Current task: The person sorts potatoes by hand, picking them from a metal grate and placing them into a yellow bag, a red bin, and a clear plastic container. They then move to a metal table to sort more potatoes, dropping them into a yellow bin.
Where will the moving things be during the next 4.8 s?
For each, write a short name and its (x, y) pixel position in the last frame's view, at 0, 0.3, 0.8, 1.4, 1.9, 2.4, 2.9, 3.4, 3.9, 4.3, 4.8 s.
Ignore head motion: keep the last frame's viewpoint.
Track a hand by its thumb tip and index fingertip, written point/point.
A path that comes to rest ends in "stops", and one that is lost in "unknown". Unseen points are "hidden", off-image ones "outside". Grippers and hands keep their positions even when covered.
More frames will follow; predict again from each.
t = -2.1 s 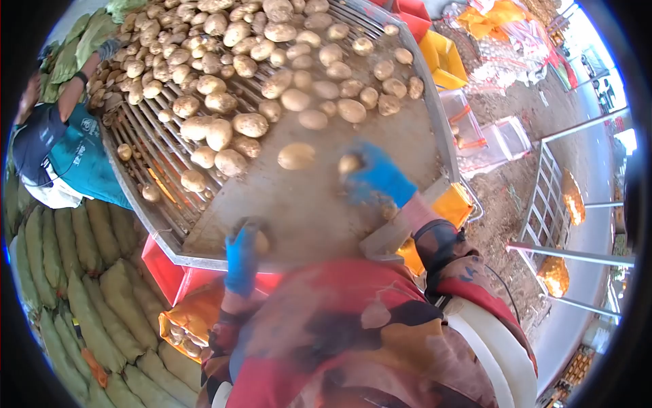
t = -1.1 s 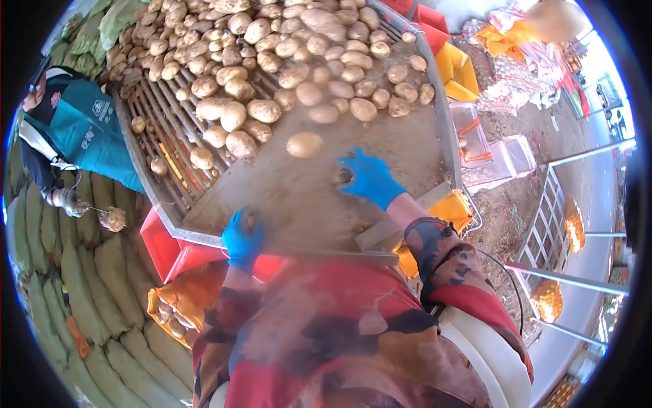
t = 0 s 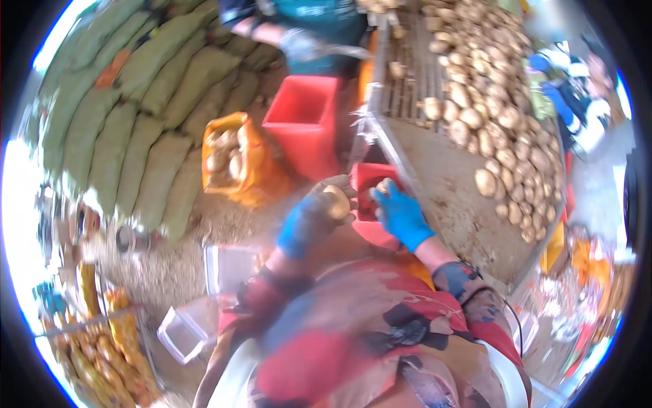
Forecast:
small round potato: (336, 203) (264, 257) (237, 291) hidden hidden hidden hidden hidden hidden hidden hidden
left hand: (327, 194)/(344, 181) (252, 251)/(262, 244) (223, 289)/(224, 281) (256, 276)/(258, 277) (240, 286)/(241, 287) (243, 315)/(241, 313) (266, 264)/(267, 258) (285, 267)/(285, 268) (277, 261)/(280, 262) (255, 252)/(258, 251) (266, 265)/(266, 265)
right hand: (381, 210)/(375, 192) (407, 203)/(417, 177) (417, 202)/(434, 184) (418, 201)/(437, 184) (417, 201)/(435, 184) (410, 202)/(428, 185) (418, 198)/(441, 181) (448, 199)/(462, 182) (450, 198)/(464, 182) (448, 197)/(463, 179) (442, 197)/(458, 181)

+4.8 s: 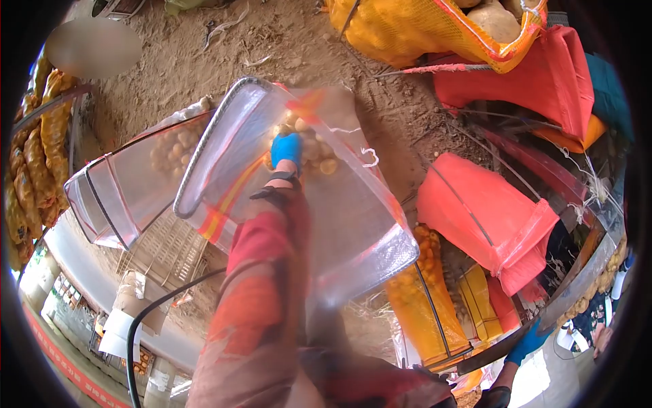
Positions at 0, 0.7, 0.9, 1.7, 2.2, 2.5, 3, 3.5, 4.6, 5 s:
handful of potatoes: (288, 133) (276, 131) (283, 134) (313, 383) outside outside outside (530, 376) (450, 382) hidden
left hand: (295, 138)/(294, 134) (288, 129)/(286, 127) (286, 129)/(286, 131) outside/(368, 321) unknown
right hand: (540, 318)/(552, 320) (541, 319)/(554, 324) (539, 320)/(553, 323) (541, 309)/(555, 312) (543, 308)/(555, 311) (543, 309)/(555, 312) (543, 315)/(551, 316) (549, 339)/(556, 337) (458, 382)/(459, 375) (474, 378)/(476, 377)

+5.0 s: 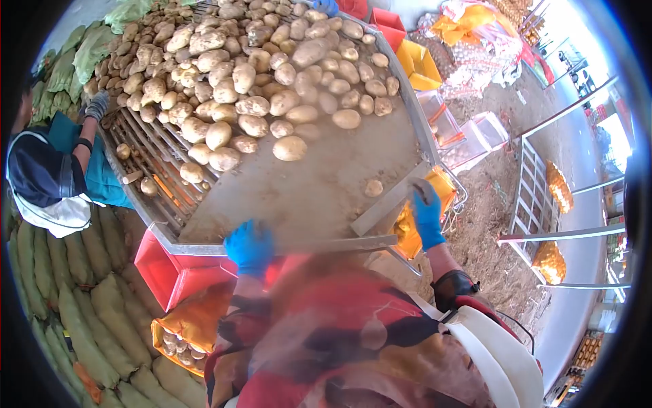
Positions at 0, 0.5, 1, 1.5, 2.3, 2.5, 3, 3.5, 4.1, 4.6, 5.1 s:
large oval potato: (289, 149) (282, 149) (228, 218) (237, 221) (292, 211) (308, 220) (233, 237) (186, 362) (197, 357) (197, 357) hidden
large pale potato: hidden hidden (222, 157) (222, 157) (267, 182) (281, 190) (236, 203) (237, 225) (239, 226) (245, 221) (247, 219)
left hand: (264, 224)/(257, 226) (268, 226)/(260, 230) (243, 217)/(217, 198) (248, 221)/(215, 201) (252, 202)/(244, 188) (272, 208)/(262, 187) (234, 250)/(213, 224) (182, 354)/(182, 367) (200, 354)/(198, 366) (196, 352)/(198, 362) (185, 350)/(173, 355)
right hand: (409, 192)/(411, 180) (282, 163)/(280, 138) (228, 185)/(223, 174) (219, 143)/(204, 140) (287, 181)/(271, 189) (297, 191)/(282, 192) (243, 193)/(234, 196) (237, 212)/(236, 222) (240, 212)/(240, 220) (248, 212)/(246, 216) (246, 218)/(252, 199)

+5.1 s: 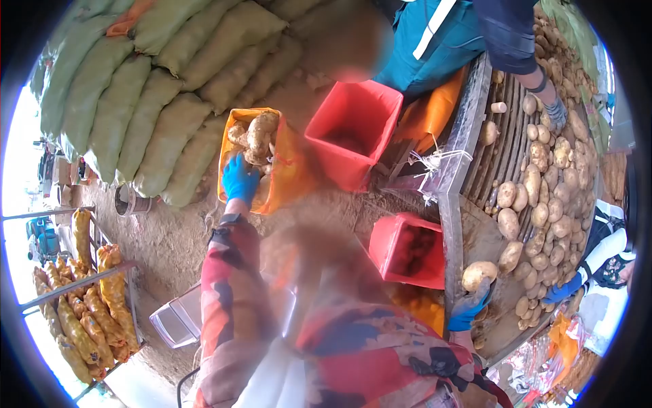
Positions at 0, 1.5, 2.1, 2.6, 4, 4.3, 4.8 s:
large pale potato: (479, 275) (475, 273) (480, 273) (496, 312) hidden hidden hidden
long pale potato: (510, 255) (510, 255) (510, 255) (510, 255) (511, 248) (522, 265) (485, 273)
large speckled potato: hidden hidden hidden hidden hidden (558, 285) (546, 266)
medium tan potato: (248, 163) (432, 260) (443, 274) (476, 264) hidden hidden hidden
left hand: (255, 171)/(239, 151) (427, 276)/(431, 247) (435, 281)/(439, 263) (478, 266)/(492, 255) (470, 262)/(475, 251) (513, 279)/(512, 261) (503, 279)/(495, 267)
right hand: (486, 282)/(490, 272) (484, 279)/(485, 269) (491, 279)/(487, 271) (518, 317)/(512, 301) (506, 258)/(527, 249) (521, 284)/(534, 267) (535, 264)/(546, 254)

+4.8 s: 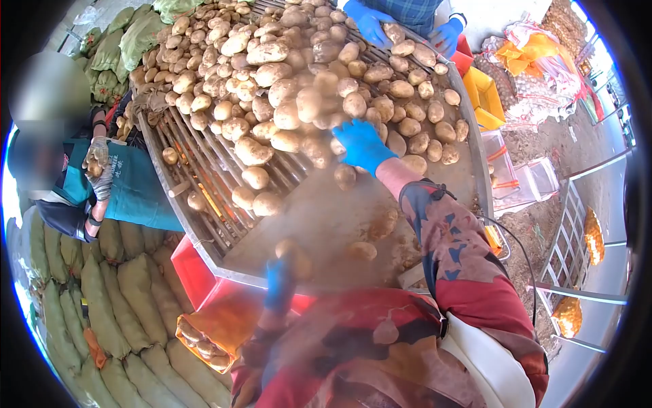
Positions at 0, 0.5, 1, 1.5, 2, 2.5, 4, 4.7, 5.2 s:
long pale potato: (292, 257) (289, 259) (281, 288) (263, 340) (230, 365) (228, 353) (204, 355) hidden hidden
large speckled potato: (341, 144) (346, 215) (303, 265) (233, 335) (211, 368) (209, 353) hidden hidden hidden
pair of oval potatoes: hidden hidden hidden hidden hidden hidden hidden (390, 226) (408, 191)
left hand: (289, 252)/(294, 241) (261, 242)/(296, 236) (248, 278)/(274, 265) (232, 329)/(247, 314) (222, 364)/(218, 358) (218, 360)/(221, 352) (204, 353)/(201, 357) (252, 266)/(241, 252) (290, 251)/(284, 237)
right hand: (343, 154)/(337, 133) (358, 185)/(331, 193) (313, 233)/(293, 237) (251, 314)/(234, 295) (268, 295)/(240, 280) (269, 294)/(244, 278) (265, 295)/(250, 277) (314, 270)/(309, 248) (397, 198)/(411, 179)

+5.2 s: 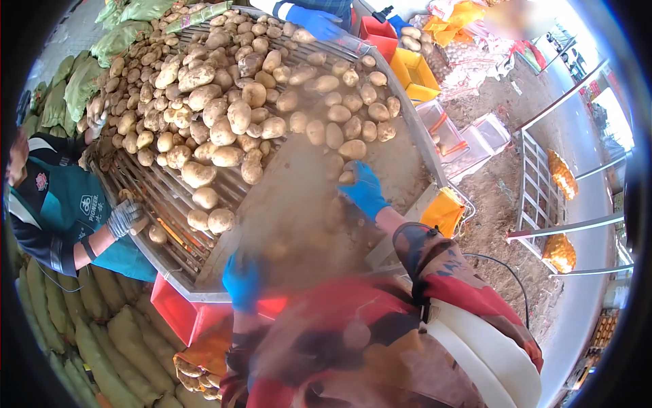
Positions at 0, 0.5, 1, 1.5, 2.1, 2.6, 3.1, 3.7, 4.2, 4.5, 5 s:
pair of oval potatoes: (348, 173) (349, 149) (391, 202) hidden hidden hidden hidden hidden hidden hidden hidden
handful of brown potatoes: hidden hidden hidden hidden (326, 220) (338, 177) (335, 208) (433, 241) hidden hidden hidden
left hand: (252, 259)/(243, 247) (243, 255)/(241, 248) (246, 257)/(243, 249) (247, 257)/(243, 250) (247, 257)/(241, 251) (288, 262)/(283, 238) (290, 222)/(285, 209) (377, 272)/(391, 244) (308, 276)/(308, 255) (306, 270)/(303, 256) (277, 264)/(271, 248)
right hand: (341, 184)/(351, 163) (355, 157)/(345, 140) (397, 182)/(378, 186) (431, 220)/(436, 207) (328, 227)/(326, 205) (337, 183)/(334, 164) (339, 204)/(319, 203) (459, 236)/(437, 230) (414, 227)/(419, 215) (366, 228)/(369, 209) (368, 148)/(378, 128)

